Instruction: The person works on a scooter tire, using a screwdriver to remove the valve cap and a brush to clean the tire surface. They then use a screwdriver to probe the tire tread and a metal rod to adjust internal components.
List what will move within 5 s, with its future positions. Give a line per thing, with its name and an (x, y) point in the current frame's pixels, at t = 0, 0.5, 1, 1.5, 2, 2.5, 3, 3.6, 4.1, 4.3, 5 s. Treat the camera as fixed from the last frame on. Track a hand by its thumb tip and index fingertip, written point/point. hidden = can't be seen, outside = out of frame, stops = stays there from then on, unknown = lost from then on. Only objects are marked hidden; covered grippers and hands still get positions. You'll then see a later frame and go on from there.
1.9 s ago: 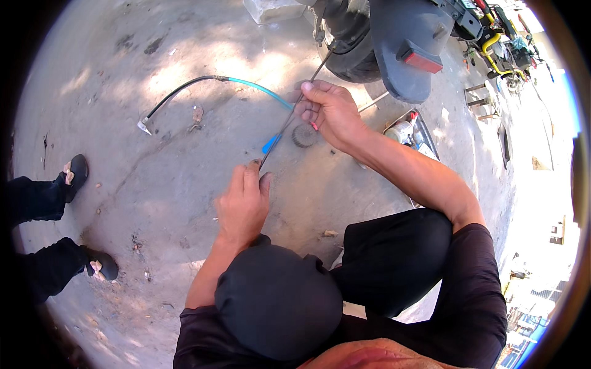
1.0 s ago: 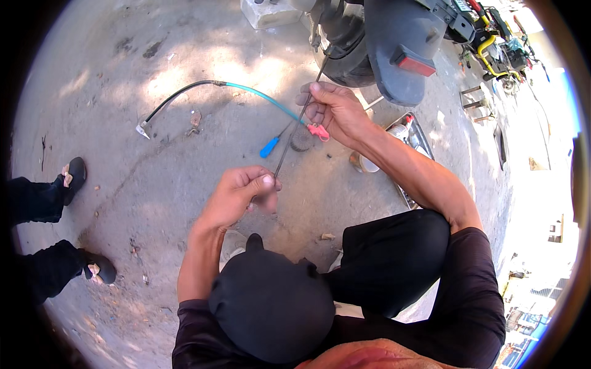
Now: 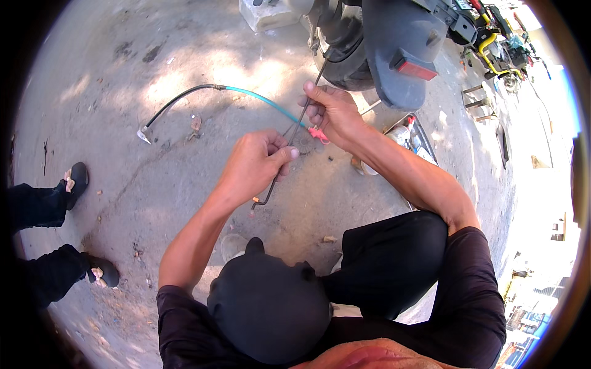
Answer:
thin metal rod with bent end: (295, 132) (294, 132) (300, 133) (301, 131) (309, 128) (306, 131) (306, 132) (305, 132) (290, 140) (251, 125) (213, 65)
left hand: (292, 149)/(287, 156) (295, 140)/(294, 149) (296, 85)/(294, 91) (324, 60)/(326, 67) (325, 58)/(328, 70) (325, 63)/(328, 71) (323, 65)/(327, 71) (324, 64)/(327, 74) (293, 78)/(297, 80) (258, 62)/(264, 64) (247, 75)/(251, 73)
right hand: (308, 83)/(306, 93) (312, 81)/(308, 89) (311, 84)/(304, 96) (318, 84)/(306, 92) (316, 84)/(307, 99) (315, 85)/(306, 100) (315, 86)/(305, 101) (314, 88)/(304, 103) (288, 110)/(284, 122) (291, 111)/(290, 118) (369, 114)/(386, 91)

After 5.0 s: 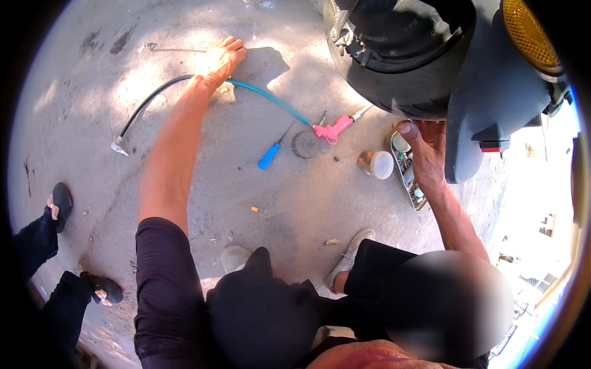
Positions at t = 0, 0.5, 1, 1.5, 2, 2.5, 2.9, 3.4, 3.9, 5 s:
thin metal rod with bent end: (192, 51) (201, 64) stops
black scooter rear tire: (392, 78) (400, 76) (402, 73) (400, 70) (404, 67) (412, 68) (408, 65) (404, 64) (401, 61) (364, 63)
left hand: (235, 58)/(240, 54) (292, 88)/(293, 67) (357, 116)/(352, 87) (345, 83)/(338, 66) (360, 90)/(349, 67) (373, 93)/(362, 73) (361, 90)/(353, 71) (361, 91)/(352, 70) (355, 89)/(347, 71) (273, 163)/(265, 152)
right hand: (393, 128)/(413, 98) (371, 110)/(385, 85) (412, 112)/(430, 89) (410, 118)/(429, 84) (419, 125)/(434, 95) (420, 126)/(435, 94) (418, 126)/(435, 93) (419, 125)/(432, 95) (416, 125)/(434, 93) (365, 193)/(361, 180)

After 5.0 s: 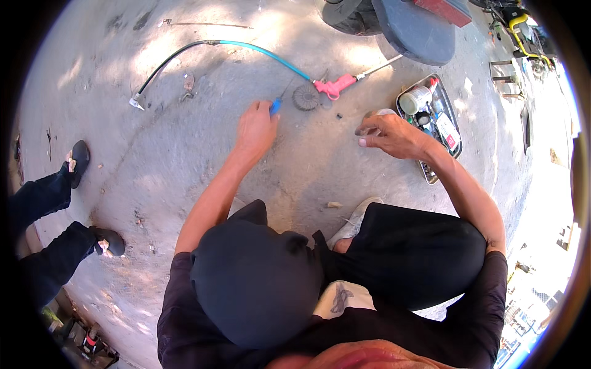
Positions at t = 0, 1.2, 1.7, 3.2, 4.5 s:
blue-handled screwdriver: (278, 103) (356, 100) (289, 102) (350, 108) (372, 89)
black scooter rear tire: (353, 16) (339, 29) (342, 21) (324, 8) (332, 5)
left hand: (274, 118)/(267, 106) (312, 4)/(292, 8) outside (318, 10)/outside (336, 21)/outside
right hand: (362, 143)/(361, 134) (352, 134)/(355, 131) (282, 113)/(283, 118) (320, 88)/(322, 74) (341, 66)/(340, 56)

